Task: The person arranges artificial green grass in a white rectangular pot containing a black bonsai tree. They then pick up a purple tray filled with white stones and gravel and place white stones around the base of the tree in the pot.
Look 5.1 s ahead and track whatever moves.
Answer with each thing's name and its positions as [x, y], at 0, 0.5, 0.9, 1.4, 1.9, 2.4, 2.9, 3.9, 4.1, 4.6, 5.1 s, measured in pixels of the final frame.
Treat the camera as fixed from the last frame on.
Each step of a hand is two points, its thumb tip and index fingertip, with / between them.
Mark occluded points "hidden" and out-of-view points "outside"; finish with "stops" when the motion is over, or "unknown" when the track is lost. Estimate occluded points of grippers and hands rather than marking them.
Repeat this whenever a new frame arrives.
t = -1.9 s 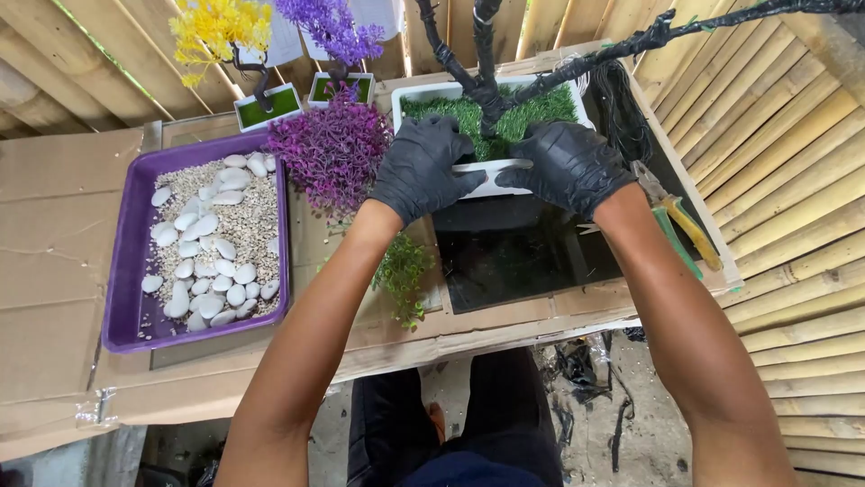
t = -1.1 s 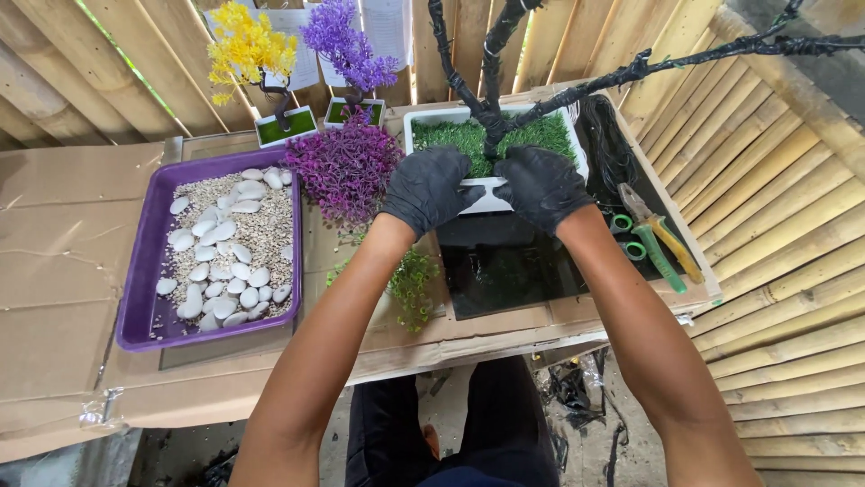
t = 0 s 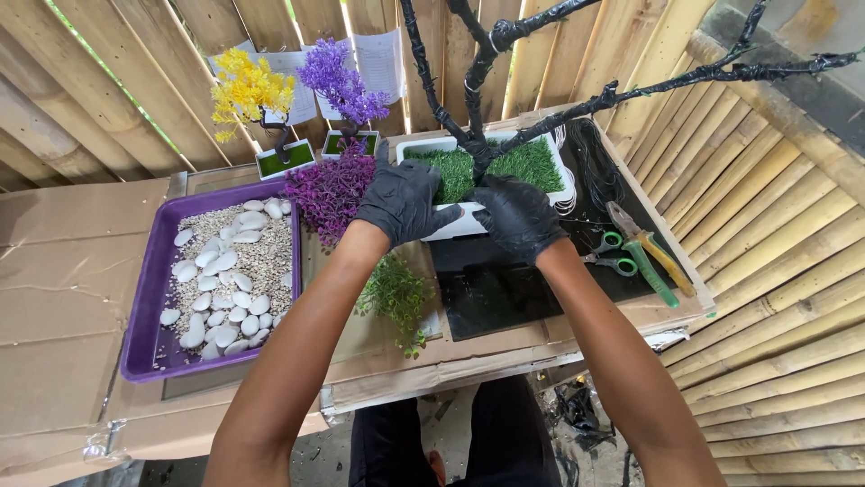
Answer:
long artificial grass strip: hidden hidden hidden hidden hidden [481, 186] [483, 191] [480, 271] [507, 275] [494, 275] [494, 275]
left hand: [463, 210]/[432, 186] [457, 221]/[451, 186] [473, 226]/[450, 202] [470, 189]/[443, 191] [465, 183]/[458, 174] [459, 195]/[461, 178] [455, 193]/[458, 187] [445, 269]/[449, 263] [471, 278]/[468, 258] [461, 217]/[456, 197] [465, 220]/[462, 197]
right hand: [477, 213]/[472, 201] [475, 214]/[471, 199] [502, 208]/[504, 187] [511, 210]/[513, 196] [511, 214]/[516, 167] [492, 217]/[497, 176] [492, 216]/[504, 181] [483, 202]/[490, 190] [469, 218]/[482, 198] [492, 214]/[501, 197] [513, 214]/[529, 198]

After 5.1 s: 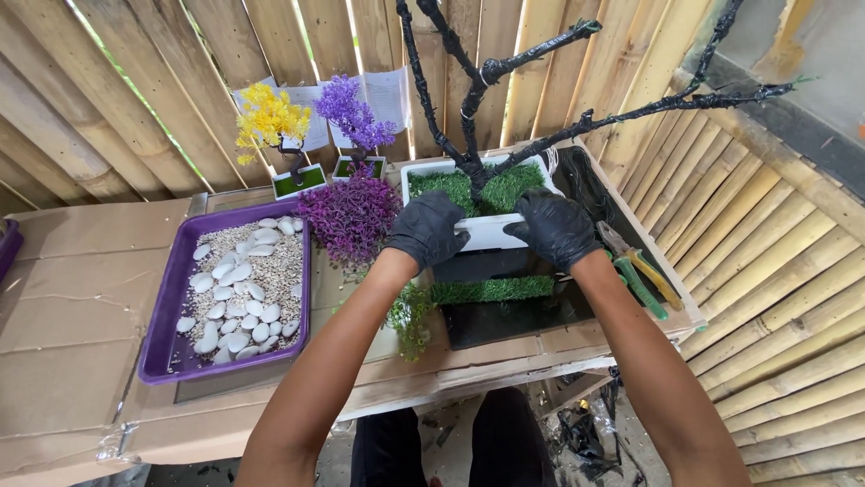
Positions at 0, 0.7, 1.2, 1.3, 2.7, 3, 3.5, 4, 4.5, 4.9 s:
left hand: [464, 237]/[461, 216] [452, 204]/[447, 189] [452, 204]/[446, 185] [452, 206]/[445, 186] [454, 207]/[447, 188] [455, 206]/[446, 188] [455, 207]/[446, 190] [453, 208]/[445, 190] stops
right hand: [508, 231]/[522, 217] [531, 197]/[528, 189] [521, 194]/[539, 173] [522, 192]/[540, 174] [519, 178]/[546, 167] [525, 180]/[541, 160] [519, 173]/[534, 157] [528, 172]/[542, 173] [536, 199]/[532, 177] [534, 202]/[527, 182]

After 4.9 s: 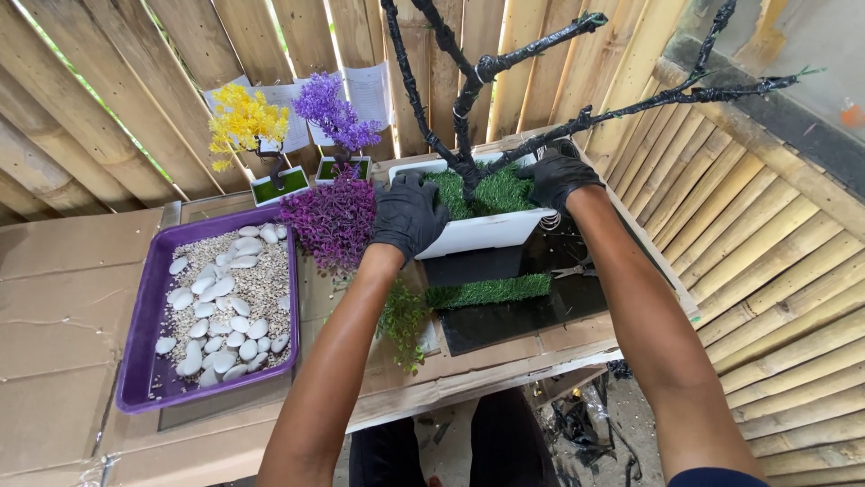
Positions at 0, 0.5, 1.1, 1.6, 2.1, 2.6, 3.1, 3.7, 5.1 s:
long artificial grass strip: [488, 291] [488, 291] [488, 291] [488, 291] [488, 291] [488, 291] [488, 291] [488, 291] [346, 349]
short artificial grass strip: hidden hidden hidden hidden hidden hidden hidden [557, 174] [372, 366]
left hand: [446, 206]/[435, 185] [416, 205]/[415, 182] [401, 200]/[394, 191] [402, 170]/[402, 164] [408, 204]/[403, 193] [410, 221]/[409, 181] [417, 210]/[403, 172] [446, 223]/[431, 203] [393, 367]/[371, 346]
right hand: [528, 201]/[519, 180] [533, 195]/[521, 171] [530, 185]/[524, 170] [533, 190]/[526, 169] [530, 189]/[528, 164] [529, 191]/[527, 174] [533, 191]/[528, 170] [549, 170]/[546, 161] [388, 375]/[376, 345]

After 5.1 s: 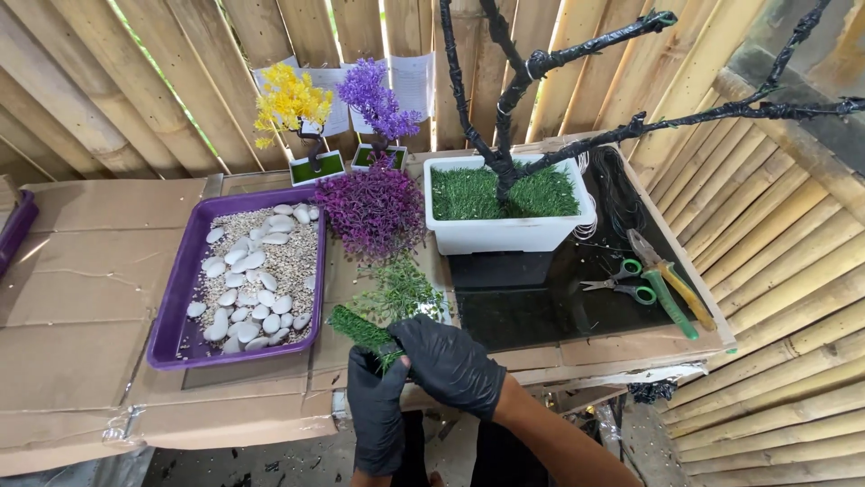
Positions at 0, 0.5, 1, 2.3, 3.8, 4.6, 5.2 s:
long artificial grass strip: [362, 331] [327, 342] [100, 356] hidden [156, 300] stops
short artificial grass strip: [385, 352] [336, 360] [119, 347] hidden hidden hidden hidden
bunch of green artificial sprigs: [401, 292] [401, 292] [401, 292] [401, 292] [403, 291] [375, 261] [374, 267]
left hand: [406, 355]/[386, 331] [357, 364]/[352, 349] [97, 336]/[100, 316] [163, 277]/[163, 279] [407, 339]/[432, 309] [392, 259]/[388, 247] [421, 296]/[410, 293]
right hand: [400, 363]/[392, 331] [362, 403]/[348, 336] [527, 356]/[530, 310] [557, 343]/[562, 309] [532, 229]/[542, 209] [531, 232]/[543, 206] [525, 233]/[542, 208]

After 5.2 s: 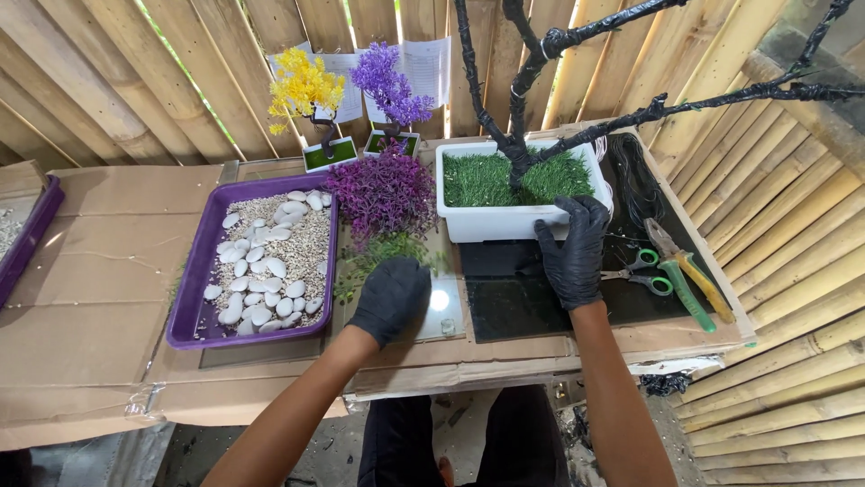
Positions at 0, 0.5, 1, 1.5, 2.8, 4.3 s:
purple tray of white stones and gravel: [259, 260] [259, 260] [259, 260] [257, 267] [253, 273] [247, 311]
bunch of green artificial sprigs: [387, 256] [398, 258] [369, 292] stops
left hand: [433, 286]/[422, 283] [408, 273]/[418, 256] [182, 276]/[155, 274] [182, 290]/[174, 281] [173, 291]/[174, 299] [159, 372]/[156, 401]
right hand: [539, 223]/[557, 197] [546, 225]/[560, 196] [448, 319]/[444, 308] [316, 329]/[330, 315] [291, 312]/[312, 308] [299, 360]/[319, 358]

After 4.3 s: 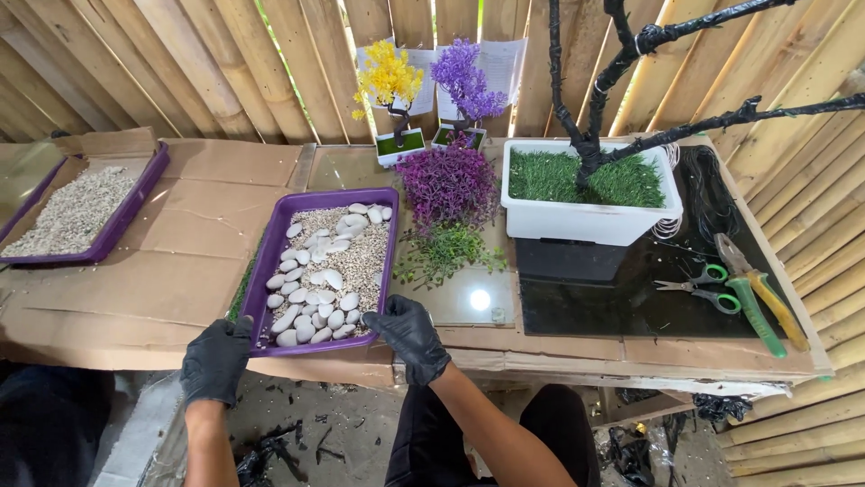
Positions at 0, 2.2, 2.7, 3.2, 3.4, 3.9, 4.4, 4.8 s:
purple tray of white stones and gravel: [322, 271] [477, 353] [510, 315] [520, 309] [524, 306] [523, 301] [529, 292] [531, 291]
left hand: [246, 312]/[238, 339] [462, 468]/[452, 483] [574, 428]/[591, 456] [519, 382]/[554, 412] [530, 373]/[563, 415] [531, 366]/[567, 411] [540, 353]/[578, 400] [520, 361]/[548, 394]
right hand: [364, 319]/[382, 321] [588, 343]/[592, 359] [610, 264]/[609, 269] [621, 287]/[625, 278] [619, 273]/[623, 262] [621, 264]/[620, 256] [625, 256]/[623, 248] [628, 251]/[624, 247]

